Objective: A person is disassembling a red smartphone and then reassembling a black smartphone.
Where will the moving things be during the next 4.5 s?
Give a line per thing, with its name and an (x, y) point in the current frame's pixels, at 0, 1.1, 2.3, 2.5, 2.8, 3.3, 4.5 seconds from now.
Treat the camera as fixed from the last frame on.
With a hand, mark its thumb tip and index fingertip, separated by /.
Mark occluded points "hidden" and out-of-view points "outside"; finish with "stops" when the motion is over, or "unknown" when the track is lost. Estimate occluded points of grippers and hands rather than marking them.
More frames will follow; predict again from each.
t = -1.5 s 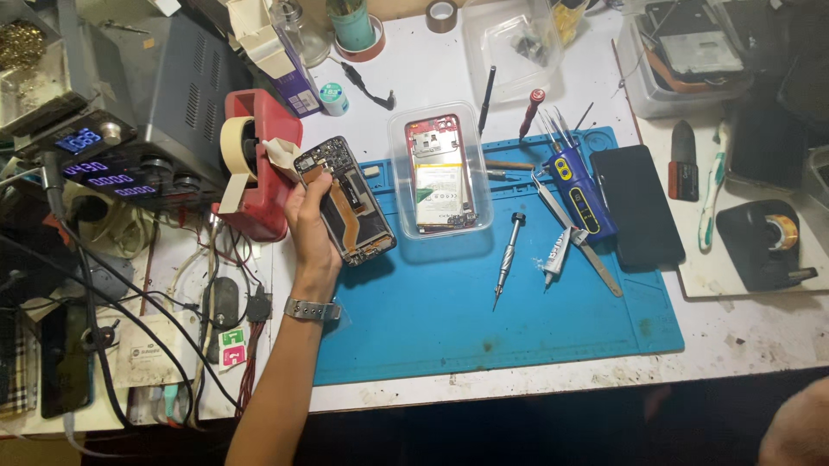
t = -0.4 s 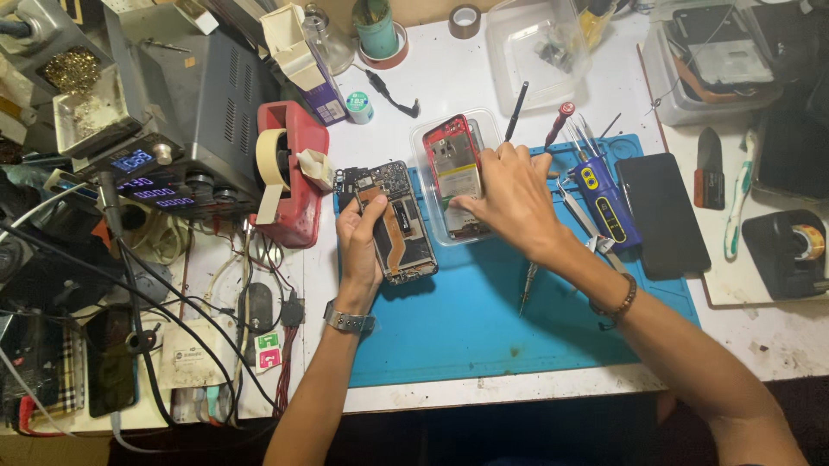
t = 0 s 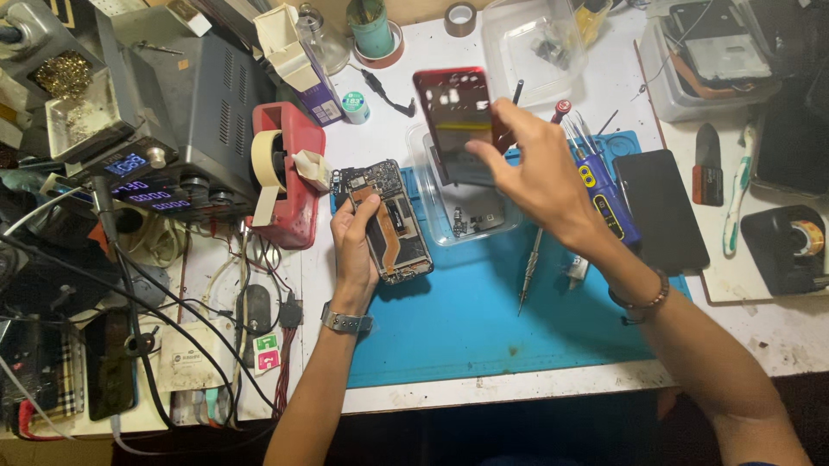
red phone mid-frame: (459, 128) (450, 149) (450, 156) (450, 156) (450, 156) (437, 155) (482, 306)
white phone battery with yellow edge: (466, 153) (459, 175) (575, 213) (565, 248) (570, 264) stops
left hand: (379, 198)/(376, 201) (375, 202)/(376, 198) (375, 197)/(371, 197) (375, 197)/(372, 201) (374, 197)/(372, 197) (371, 200)/(371, 196) (364, 207)/(363, 201)
right hand: (466, 150)/(478, 132) (461, 165)/(470, 133) (579, 200)/(579, 175) (565, 226)/(567, 215) (496, 197)/(499, 187) (474, 151)/(470, 130) (499, 281)/(494, 274)

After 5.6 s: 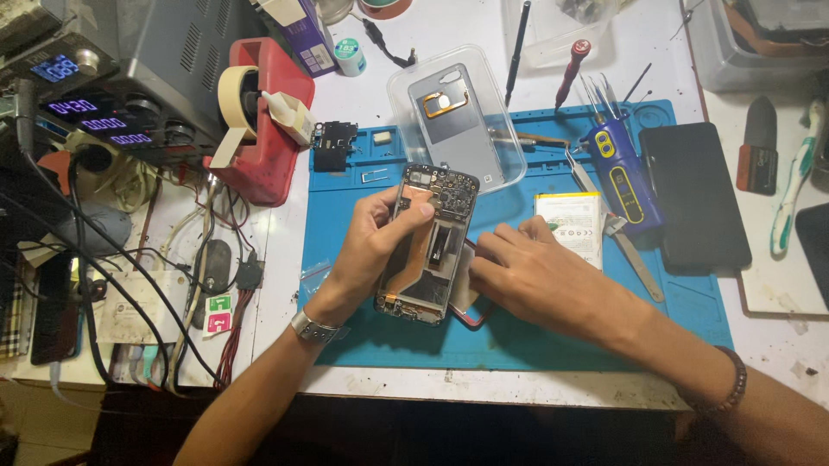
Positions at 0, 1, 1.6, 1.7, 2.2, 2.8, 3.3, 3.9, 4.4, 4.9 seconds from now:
opened black smartphone with exposed circuit board: (427, 243) (441, 270) (448, 291) (448, 294) (449, 295) (449, 292) (449, 296) (404, 250) (353, 196) (360, 201)
red phone mid-frame: (469, 293) (469, 293) (469, 293) (469, 293) (469, 293) (469, 293) (469, 293) (469, 293) (452, 267) (409, 275)
left hand: (436, 207)/(432, 219) (453, 222)/(458, 245) (471, 247)/(469, 270) (472, 251)/(464, 275) (475, 255)/(473, 274) (476, 254)/(482, 270) (480, 258)/(484, 277) (401, 195)/(414, 215) (331, 147)/(345, 143) (338, 150)/(355, 153)
right hand: (474, 281)/(479, 275) (515, 236)/(504, 224) (496, 253)/(484, 237) (494, 253)/(483, 240) (504, 229)/(488, 210) (485, 240)/(472, 239) (482, 248)/(476, 244) (512, 218)/(488, 205) (490, 253)/(489, 241) (493, 184)/(487, 182)

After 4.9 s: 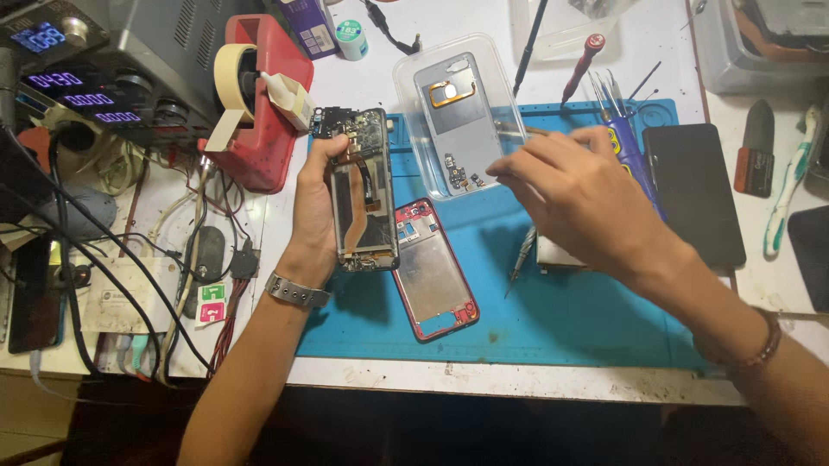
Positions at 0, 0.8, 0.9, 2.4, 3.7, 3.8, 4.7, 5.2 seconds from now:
opened black smartphone with exposed circuit board: (364, 190) (389, 223) (411, 253) (446, 284) (448, 285) (446, 283) (457, 286) (456, 288)
tiny black camera module: hidden (466, 141) (479, 146) (492, 216) hidden hidden hidden hidden
left hand: (344, 137)/(361, 141) (389, 165)/(407, 176) (427, 200)/(436, 216) (479, 240)/(479, 257) (483, 243)/(489, 256) (482, 242)/(479, 258) (481, 244)/(495, 243) (482, 247)/(500, 243)
right hand: (503, 178)/(497, 175) (467, 147)/(460, 142) (476, 150)/(470, 142) (519, 232)/(493, 211) (489, 243)/(483, 229) (487, 243)/(483, 230) (496, 233)/(483, 218) (494, 238)/(484, 224)

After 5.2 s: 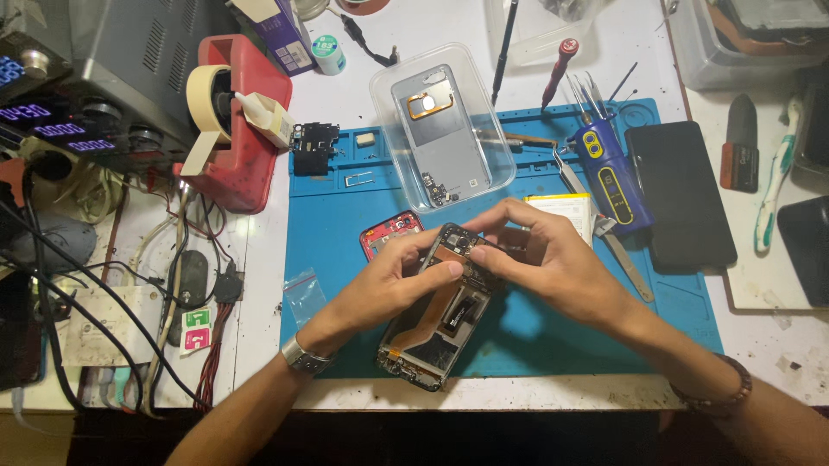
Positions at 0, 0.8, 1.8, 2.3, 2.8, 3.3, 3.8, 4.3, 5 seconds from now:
opened black smartphone with exposed circuit board: (438, 307) (449, 303) (319, 202) (336, 214) (351, 230) (415, 313) (433, 317) (434, 321) (437, 323)
tiny black camera module: hidden hidden hidden hidden hidden (492, 188) (483, 239) (466, 261) (468, 264)
left hand: (462, 265)/(481, 258) (468, 267)/(476, 267) (298, 158)/(304, 149) (313, 181)/(326, 156) (334, 186)/(355, 174) (443, 267)/(453, 284) (462, 274)/(476, 283) (466, 275)/(487, 287) (469, 274)/(489, 291)
right hand: (475, 253)/(464, 239) (476, 258)/(477, 243) (441, 165)/(436, 173) (452, 178)/(456, 177) (459, 169)/(458, 167) (500, 190)/(490, 184) (492, 251)/(486, 236) (476, 270)/(466, 257) (480, 277)/(474, 270)

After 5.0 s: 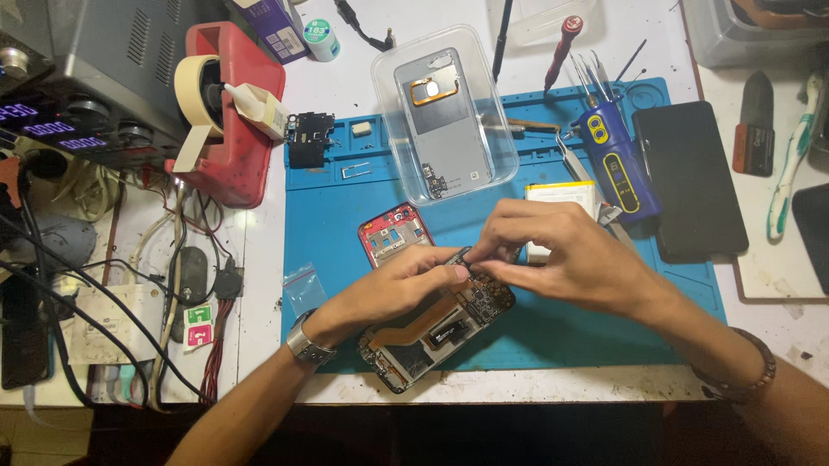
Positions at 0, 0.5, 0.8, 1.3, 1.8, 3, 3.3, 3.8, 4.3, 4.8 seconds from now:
opened black smartphone with exposed circuit board: (437, 320) (437, 320) (438, 320) (435, 309) (440, 311) (352, 207) (356, 210) (433, 238) (476, 243) (464, 230)
left hand: (468, 270)/(490, 286) (468, 273)/(483, 290) (467, 268)/(473, 295) (454, 247)/(456, 277) (464, 261)/(486, 272) (321, 150)/(326, 165) (323, 152)/(333, 165) (386, 189)/(415, 179) (446, 232)/(452, 232) (423, 219)/(434, 222)
right hand: (480, 273)/(474, 266) (481, 273)/(473, 266) (480, 274)/(465, 264) (478, 244)/(461, 232) (467, 251)/(461, 245) (458, 287)/(480, 288) (461, 287)/(482, 288) (469, 262)/(468, 240) (503, 204)/(490, 191) (491, 225)/(489, 219)

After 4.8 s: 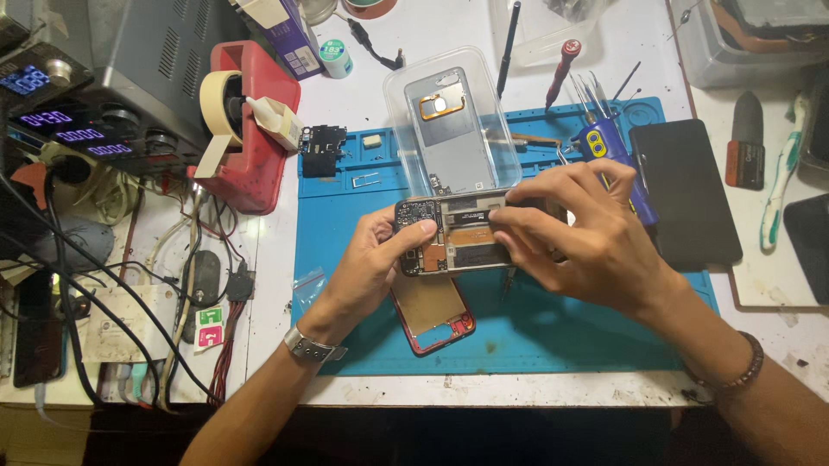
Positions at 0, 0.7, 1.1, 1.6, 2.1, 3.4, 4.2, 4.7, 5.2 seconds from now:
opened black smartphone with exposed circuit board: (471, 233) (480, 240) (473, 243) (401, 165) (418, 179) (468, 243) (459, 232) stops
white phone battery with yellow edge: (565, 217) (565, 217) (565, 217) (565, 217) (565, 217) (507, 236) (477, 229) (477, 234) (480, 235)
left hand: (433, 222)/(443, 226) (441, 231)/(461, 225) (444, 229)/(458, 217) (349, 178)/(353, 166) (370, 182)/(372, 172) (436, 228)/(444, 223) (416, 214)/(432, 207) (420, 217)/(434, 215) (420, 219)/(435, 220)
right hand: (497, 228)/(495, 222) (488, 284)/(464, 230) (484, 280)/(453, 232) (629, 117)/(631, 115) (551, 254)/(545, 183) (536, 228)/(529, 214) (483, 305)/(477, 212) (484, 283)/(472, 219) (486, 287)/(491, 218)

